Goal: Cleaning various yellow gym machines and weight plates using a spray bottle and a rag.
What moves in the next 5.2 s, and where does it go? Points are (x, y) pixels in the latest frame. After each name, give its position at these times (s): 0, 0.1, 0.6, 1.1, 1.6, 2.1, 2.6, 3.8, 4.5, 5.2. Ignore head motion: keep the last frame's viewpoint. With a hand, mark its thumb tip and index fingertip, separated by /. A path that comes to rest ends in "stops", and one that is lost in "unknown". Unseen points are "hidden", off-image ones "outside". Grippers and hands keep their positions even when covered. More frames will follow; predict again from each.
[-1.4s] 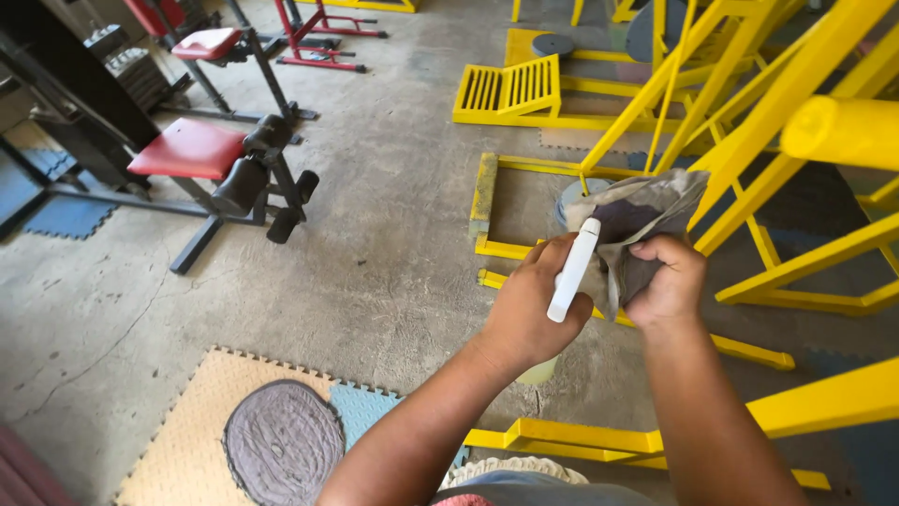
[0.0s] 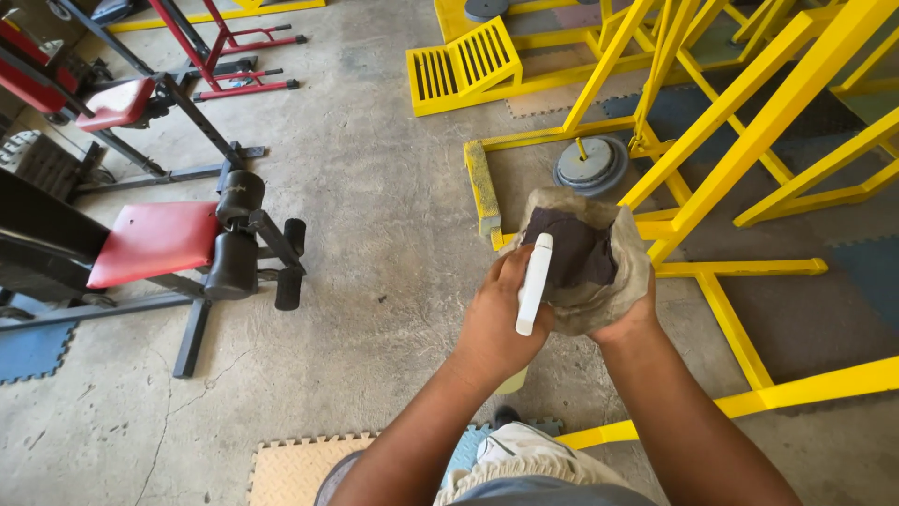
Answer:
spray bottle with white trigger head: (530, 302) (528, 298) (543, 219) (571, 163) (585, 138) (607, 77) (586, 31) (720, 41) (725, 86) (704, 100)
grey-brown cleaning rag: (586, 259) (584, 256) (599, 185) (628, 138) (645, 109) (735, 59) outside outside (838, 12) outside
left hand: (538, 307)/(530, 243) (538, 306)/(526, 239) (555, 230)/(546, 171) (580, 169)/(578, 114) (593, 147)/(605, 94) (616, 82)/(640, 46) (599, 38)/(616, 4) (732, 48)/(750, 5) (739, 94)/(749, 60) (717, 106)/(726, 76)
right hand: (629, 214)/(581, 206) (626, 213)/(576, 202) (642, 145)/(591, 133) (673, 103)/(630, 91) (692, 72)/(661, 57) (778, 52)/(772, 27) outside outside outside (813, 16)/outside

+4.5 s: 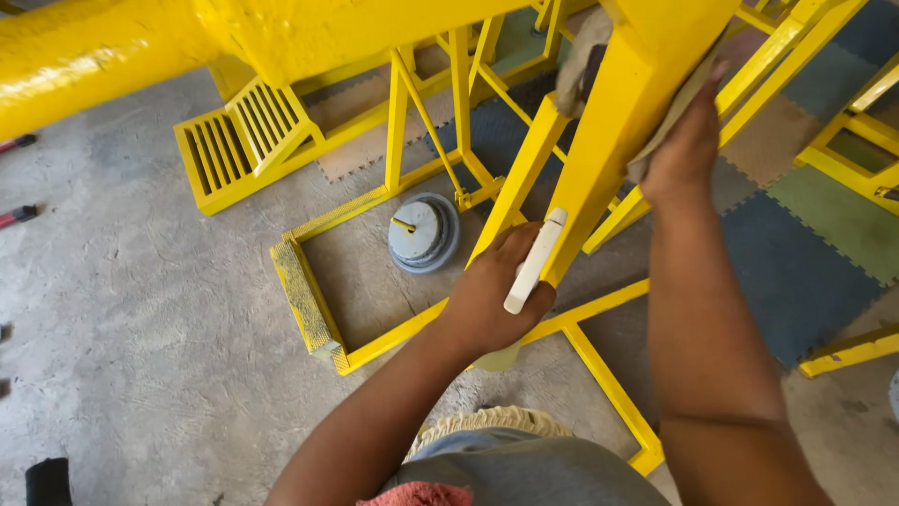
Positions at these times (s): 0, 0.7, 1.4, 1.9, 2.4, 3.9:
spray bottle with white trigger head: (525, 278) (506, 287) (432, 288) (451, 297) (478, 300) (492, 294)
grey-brown cleaning rag: (639, 101) (643, 122) (544, 236) (621, 123) (559, 264) (580, 216)
left hand: (546, 293)/(545, 227) (525, 298)/(525, 240) (446, 298)/(456, 240) (465, 309)/(475, 251) (493, 307)/(494, 251) (508, 295)/(499, 239)
right hand: (715, 82)/(655, 60) (608, 152)/(673, 109) (553, 267)/(532, 239) (576, 157)/(613, 124) (545, 271)/(589, 237) (531, 250)/(554, 226)

